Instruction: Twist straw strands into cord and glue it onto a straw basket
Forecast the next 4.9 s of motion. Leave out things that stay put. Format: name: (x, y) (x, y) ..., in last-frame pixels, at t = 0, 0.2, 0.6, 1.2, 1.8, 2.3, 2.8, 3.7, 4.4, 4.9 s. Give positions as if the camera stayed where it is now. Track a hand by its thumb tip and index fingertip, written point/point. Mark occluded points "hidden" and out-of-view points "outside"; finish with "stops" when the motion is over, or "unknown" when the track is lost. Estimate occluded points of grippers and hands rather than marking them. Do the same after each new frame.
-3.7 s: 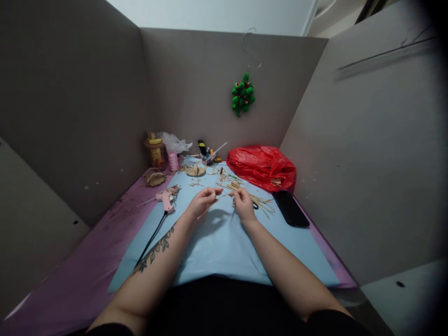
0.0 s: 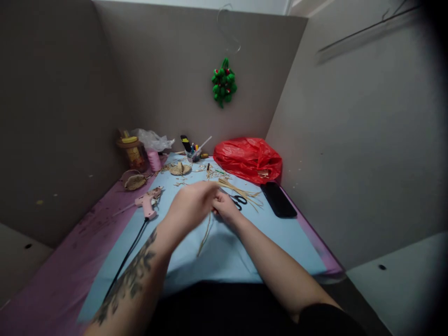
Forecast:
twisted straw cord: (206, 232) (209, 226) (206, 233) (209, 224) (214, 227) (207, 226) stops
left hand: (198, 192)/(203, 194) (203, 193)/(206, 190) (207, 197)/(208, 199) (211, 200)/(214, 203) (212, 202)/(212, 205) (211, 198)/(212, 200) (210, 199)/(213, 200) (205, 195)/(208, 196) stops
right hand: (207, 200)/(211, 203) (208, 200)/(211, 204) (206, 206)/(207, 209) (219, 190)/(219, 193) (219, 191)/(221, 191) (206, 203)/(209, 198) (205, 204)/(205, 205) (210, 200)/(212, 199) (206, 205)/(207, 208) (206, 204)/(207, 204)

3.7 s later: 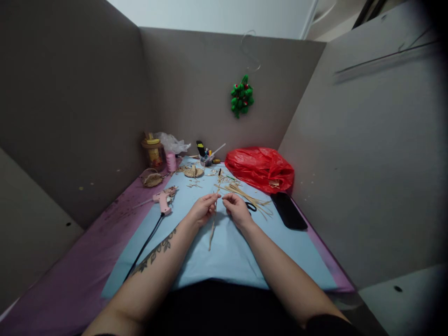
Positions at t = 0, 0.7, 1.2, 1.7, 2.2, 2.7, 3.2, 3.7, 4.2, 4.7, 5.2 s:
twisted straw cord: (214, 222) (215, 224) (215, 224) (221, 225) (219, 225) (210, 227) (215, 237) (206, 232) (212, 223) (218, 216) (219, 226)
left hand: (219, 195)/(220, 197) (218, 196)/(219, 198) (217, 195)/(218, 196) (218, 195)/(218, 196) (218, 197)/(219, 198) (211, 189)/(216, 194) (209, 189)/(212, 195) (211, 189)/(215, 195) (216, 196)/(214, 194) (217, 204)/(216, 207) (223, 205)/(225, 203)
right hand: (222, 201)/(224, 200) (218, 205)/(219, 208) (219, 204)/(219, 205) (220, 201)/(222, 205) (226, 196)/(227, 200) (221, 200)/(224, 201) (218, 205)/(222, 204) (213, 211)/(216, 211) (219, 203)/(221, 205) stops

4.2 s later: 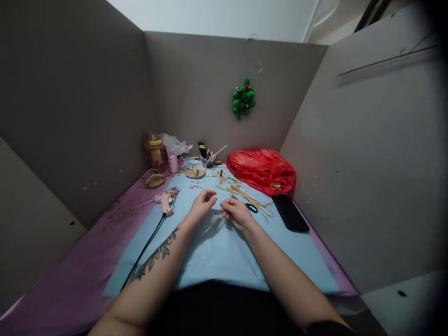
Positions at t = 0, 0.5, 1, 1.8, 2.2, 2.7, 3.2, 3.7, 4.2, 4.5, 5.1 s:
twisted straw cord: (214, 224) (220, 216) (221, 227) (217, 223) (217, 225) (218, 224) (220, 223) (224, 225) stops
left hand: (218, 197)/(216, 195) (218, 205)/(218, 208) (224, 206)/(226, 204) (221, 206)/(223, 209) (222, 206)/(223, 209) (221, 205)/(222, 208) (228, 206)/(226, 208) (229, 212)/(225, 214) (219, 200)/(221, 199) (223, 202)/(223, 205) (223, 201)/(222, 203)

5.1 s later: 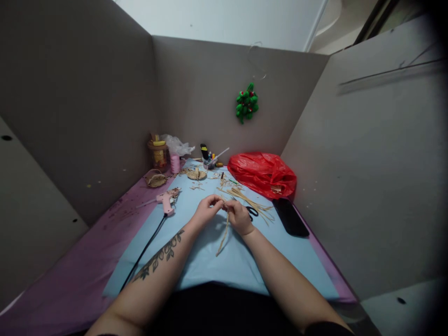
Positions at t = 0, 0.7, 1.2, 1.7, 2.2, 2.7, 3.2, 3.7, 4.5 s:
twisted straw cord: (227, 230) (215, 217) (220, 212) (217, 224) (227, 233) (230, 224) (215, 210) (218, 195) (213, 191)
black-handled scissors: (251, 212) (251, 212) (251, 212) (251, 212) (251, 212) (251, 212) (251, 212) (248, 210) (232, 205)
left hand: (225, 203)/(224, 205) (221, 199)/(219, 203) (222, 197)/(219, 204) (219, 208)/(222, 210) (221, 209)/(222, 212) (230, 207)/(227, 209) (220, 199)/(218, 198) (219, 199)/(219, 199) (214, 195)/(213, 196)
right hand: (229, 208)/(225, 206) (236, 202)/(232, 201) (238, 196)/(237, 201) (231, 199)/(232, 206) (229, 202)/(231, 209) (236, 197)/(237, 202) (257, 194)/(258, 196) (245, 215)/(251, 216) (225, 216)/(232, 212)

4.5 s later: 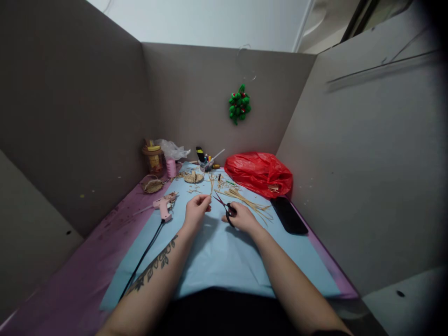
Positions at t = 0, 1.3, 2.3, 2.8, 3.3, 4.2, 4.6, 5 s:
right hand: (224, 219)/(230, 214) (231, 202)/(225, 223) (235, 198)/(224, 213) (235, 206)/(216, 228) (232, 201)/(217, 224) stops

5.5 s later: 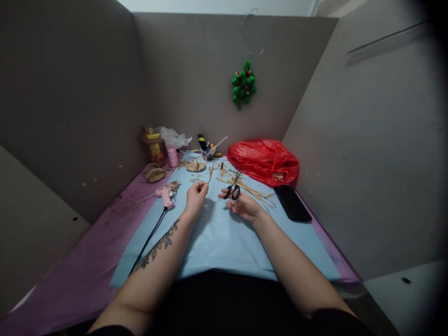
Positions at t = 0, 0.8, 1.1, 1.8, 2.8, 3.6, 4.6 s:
twisted straw cord: (209, 181) (214, 184) (217, 186) (218, 189) (214, 187) (216, 184) (222, 188)
black-handled scissors: (233, 189) (228, 202) (227, 202) (225, 200) (225, 200) (237, 187) (241, 197)
left hand: (207, 185)/(208, 187) (211, 188)/(213, 188) (216, 190)/(217, 189) (217, 191)/(218, 196) (214, 190)/(215, 194) (212, 184)/(216, 186) (214, 189)/(215, 186)
right hand: (231, 192)/(224, 193) (229, 213)/(228, 211) (227, 211)/(226, 210) (227, 211)/(226, 210) (227, 211)/(227, 211) (233, 196)/(237, 191) (241, 186)/(240, 189)

